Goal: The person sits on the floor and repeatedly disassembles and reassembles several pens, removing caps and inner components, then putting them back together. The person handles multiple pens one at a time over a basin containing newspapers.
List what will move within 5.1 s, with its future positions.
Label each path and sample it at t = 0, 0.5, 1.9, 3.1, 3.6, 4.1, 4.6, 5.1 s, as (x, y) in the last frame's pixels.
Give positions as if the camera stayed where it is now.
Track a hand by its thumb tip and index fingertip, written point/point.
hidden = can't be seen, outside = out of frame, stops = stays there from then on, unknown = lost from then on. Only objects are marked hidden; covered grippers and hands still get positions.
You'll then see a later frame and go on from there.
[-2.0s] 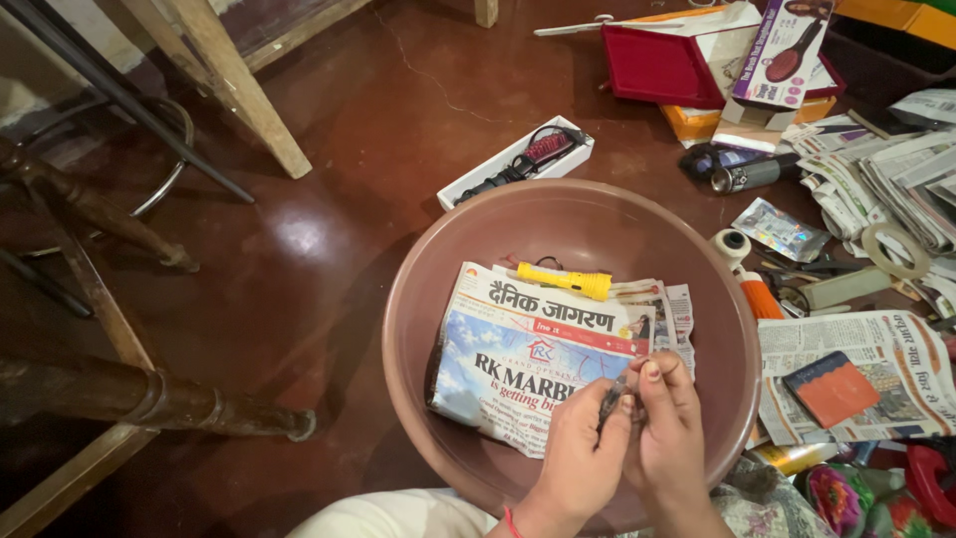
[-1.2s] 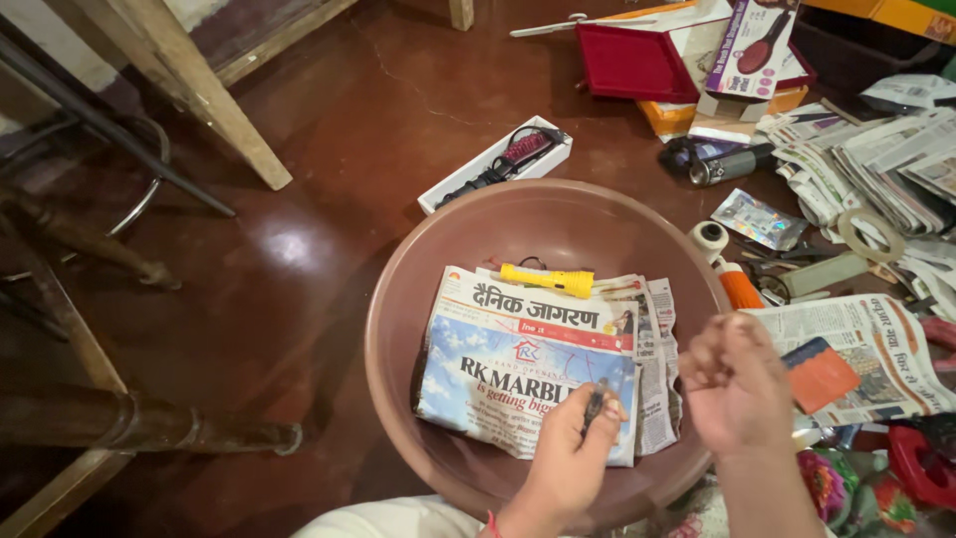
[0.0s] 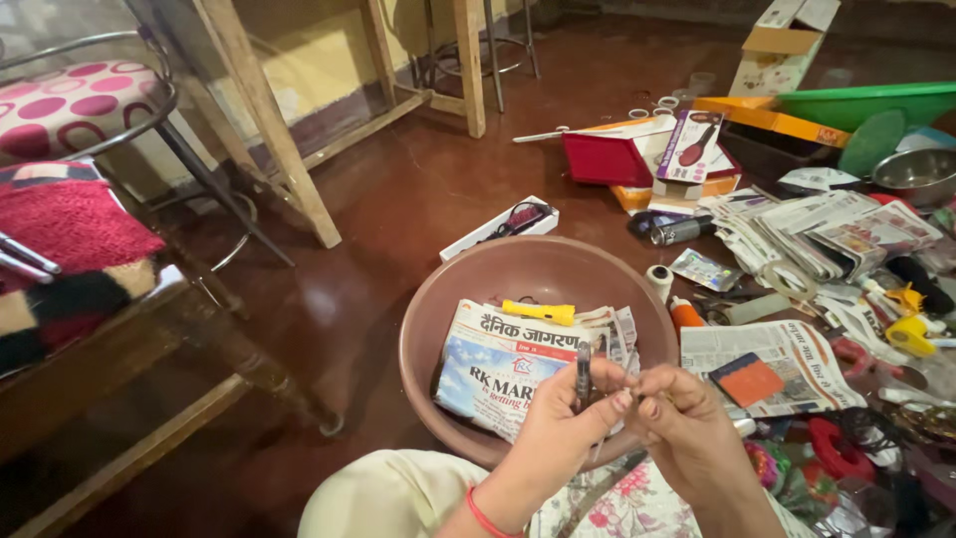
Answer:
clear pen with black grip: (584, 381) (598, 412) (589, 412) (467, 366) (475, 358) (478, 366) stops
thin pen refill: (633, 392) (643, 413) (646, 425) hidden hidden hidden hidden hidden
left hand: (622, 398)/(625, 388) (636, 437)/(644, 436) (633, 428)/(636, 424) (493, 369)/(497, 368) (494, 356)/(503, 355) (496, 363)/(505, 363) stops
right hand: (652, 404)/(648, 395) (670, 423)/(650, 423) (663, 435)/(660, 425) (563, 383)/(571, 380) (556, 383)/(558, 383) (552, 391)/(551, 385) (544, 386)/(540, 382) (539, 390)/(538, 385)

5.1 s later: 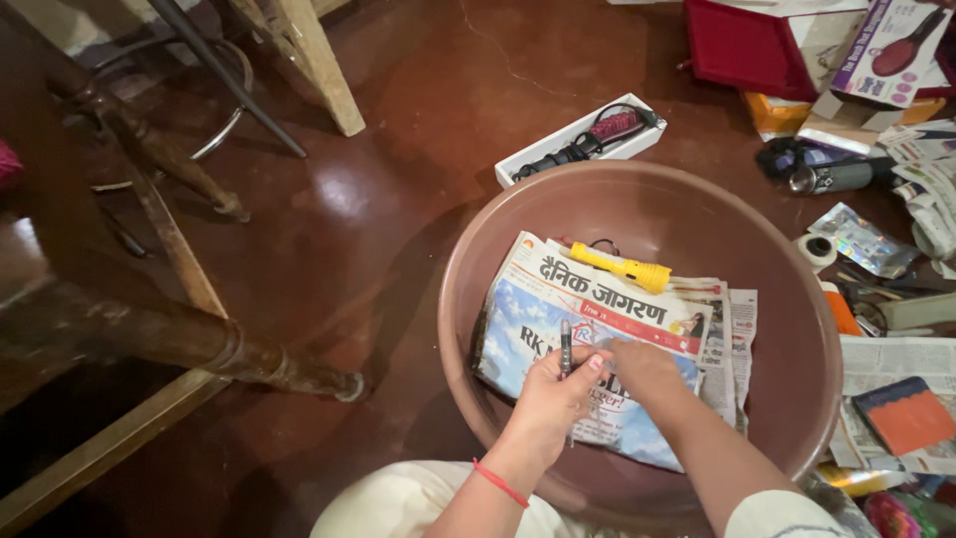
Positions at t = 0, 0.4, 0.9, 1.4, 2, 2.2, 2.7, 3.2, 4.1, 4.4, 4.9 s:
clear pen with black grip: (566, 359) (560, 346) (570, 353) (570, 365) (574, 360) (568, 357) (584, 366) (599, 380) (596, 379) (594, 377) (597, 393)
thin pen refill: hidden (638, 331) (607, 370) (607, 372) (607, 374) (605, 373) (634, 353) (644, 345) (630, 354) (626, 353) (649, 342)
left hand: (596, 361)/(605, 358) (584, 349)/(595, 347) (600, 357)/(607, 357) (589, 359)/(590, 364) (597, 370)/(598, 368) (600, 371)/(598, 359) (605, 372)/(608, 368) (626, 386)/(633, 396) (624, 382)/(635, 396) (619, 378)/(628, 393) (617, 380)/(639, 385)
right hand: (618, 360)/(615, 351) (638, 335)/(632, 342) (631, 361)/(622, 374) (641, 357)/(633, 382) (612, 375)/(613, 381) (615, 373)/(615, 378) (647, 357)/(642, 355) (660, 347)/(645, 346) (648, 347)/(641, 345) (640, 350)/(631, 346) (667, 337)/(661, 338)

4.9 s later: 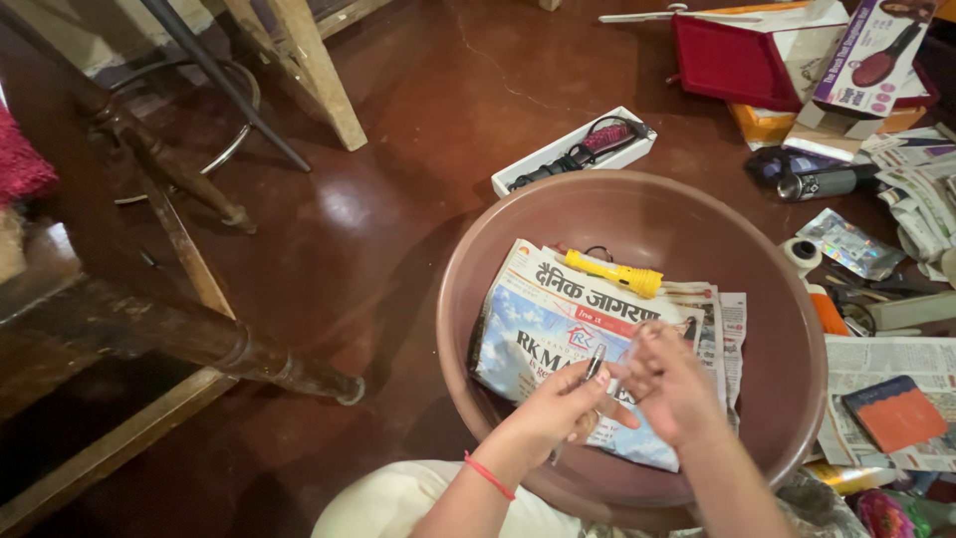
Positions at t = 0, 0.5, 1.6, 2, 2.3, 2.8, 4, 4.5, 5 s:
clear pen with black grip: (583, 389) (587, 401) (609, 396) (608, 394) (609, 395) (608, 393) (587, 378) stops
thin pen refill: (633, 341) (694, 329) (705, 323) (705, 323) (705, 323) (707, 319) (663, 347) (654, 329) (678, 322)
left hand: (601, 375)/(622, 381) (604, 381)/(615, 386) (621, 404)/(634, 406) (620, 406)/(634, 406) (618, 406)/(631, 406) (618, 403)/(632, 405) (602, 382)/(607, 385) stops
right hand: (650, 335)/(645, 336) (725, 307)/(724, 325) (738, 303)/(738, 318) (740, 304)/(738, 308) (742, 303)/(736, 309) (739, 302)/(737, 306) (682, 339)/(676, 344) (681, 324)/(682, 325) (711, 320)/(713, 321)

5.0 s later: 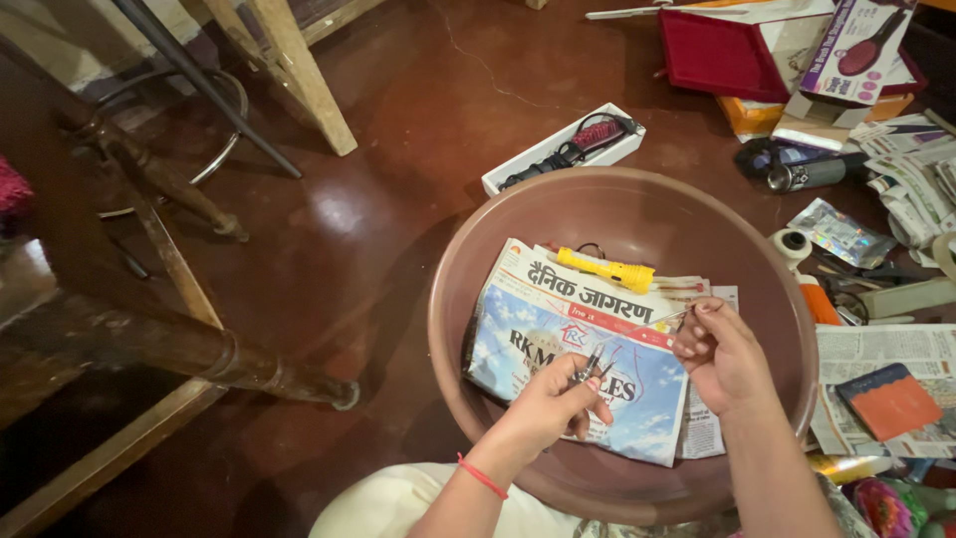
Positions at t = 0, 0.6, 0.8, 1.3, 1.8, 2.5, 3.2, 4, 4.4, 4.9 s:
clear pen with black grip: (584, 375) (583, 375) (583, 375) (592, 394) (583, 381) (576, 380) (586, 378) (583, 371) (888, 422) outside
thin pen refill: (669, 317) (671, 317) (671, 317) (679, 319) (607, 363) (593, 365) (604, 359) (595, 360) hidden hidden
left hand: (595, 384)/(597, 384) (595, 385)/(597, 385) (595, 387)/(597, 384) (598, 404)/(595, 387) (590, 393)/(584, 377) (574, 389)/(573, 372) (592, 389)/(584, 380) (585, 383)/(586, 365) (553, 389)/(555, 377) (584, 419)/(583, 401)
right hand: (701, 313)/(704, 315) (713, 309)/(713, 310) (711, 310)/(711, 310) (708, 313)/(708, 313) (617, 363)/(610, 364) (606, 370)/(601, 371) (614, 350)/(613, 356) (594, 373)/(594, 371) outside outside

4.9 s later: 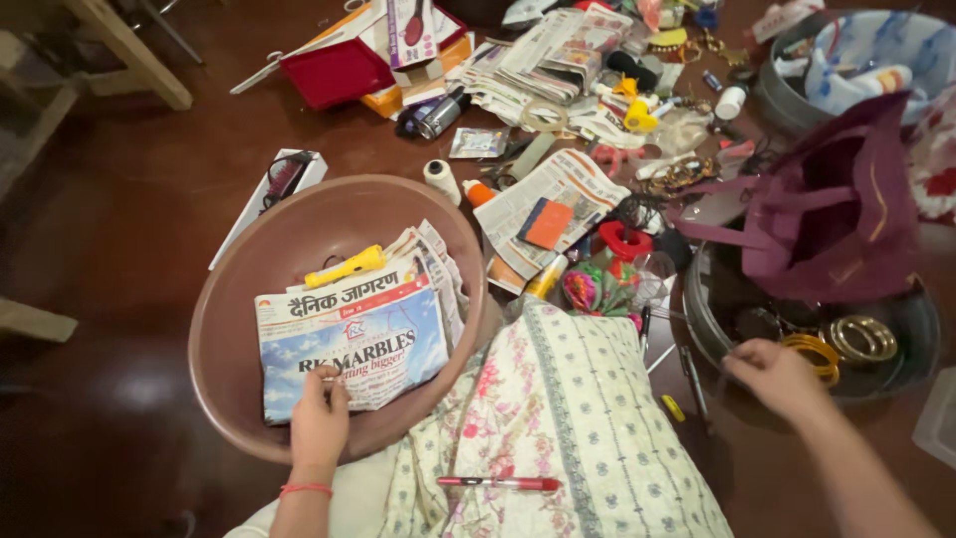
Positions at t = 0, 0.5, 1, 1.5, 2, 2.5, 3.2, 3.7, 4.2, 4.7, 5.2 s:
black and silver pen: (644, 332) (644, 332) (644, 332) (639, 328) (642, 344) (527, 331) (481, 373) (481, 376) (482, 382) (484, 371) (476, 366)
left hand: (339, 384)/(332, 373) (362, 384)/(357, 375) (355, 380)/(350, 370) (350, 384)/(350, 374) (353, 372)/(355, 362) (417, 355)/(422, 349) (446, 352)/(446, 350) (452, 351)/(452, 349) (456, 356)/(452, 344) (458, 358)/(467, 344) (457, 349)/(465, 341)
right hand: (728, 363)/(732, 358) (683, 391)/(688, 386) (698, 397)/(706, 391) (633, 351)/(647, 351) (643, 348)/(647, 348) (546, 347)/(536, 346) (502, 377)/(496, 383) (501, 381)/(487, 386) (498, 390)/(497, 395) (508, 369)/(495, 378) (500, 371)/(499, 381)

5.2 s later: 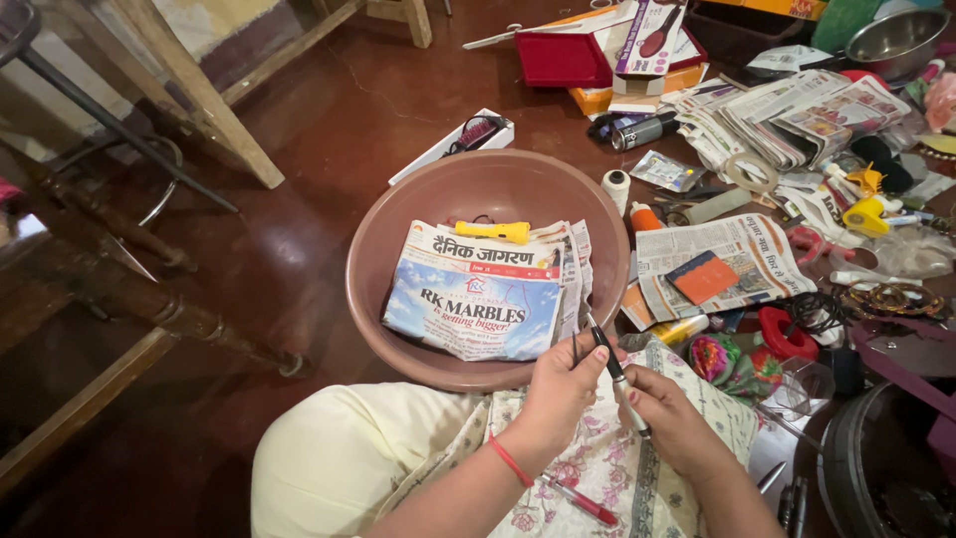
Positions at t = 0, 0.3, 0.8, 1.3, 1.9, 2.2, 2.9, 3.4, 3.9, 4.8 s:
black and silver pen: (615, 372) (601, 358) (609, 363) (601, 358) (614, 373) (610, 367) (603, 366) stops
left hand: (605, 348)/(615, 345) (585, 335)/(589, 335) (591, 339)/(599, 333) (590, 333)/(575, 336) (600, 342)/(612, 349) (595, 347)/(610, 341) (591, 350)/(597, 321) (591, 349)/(597, 330) (596, 356)/(591, 328) (598, 348)/(587, 338)
right hand: (626, 391)/(618, 399) (621, 384)/(616, 397) (640, 378)/(624, 413) (626, 385)/(624, 399) (635, 380)/(614, 413) (622, 391)/(601, 398) (607, 393)/(597, 395) stops

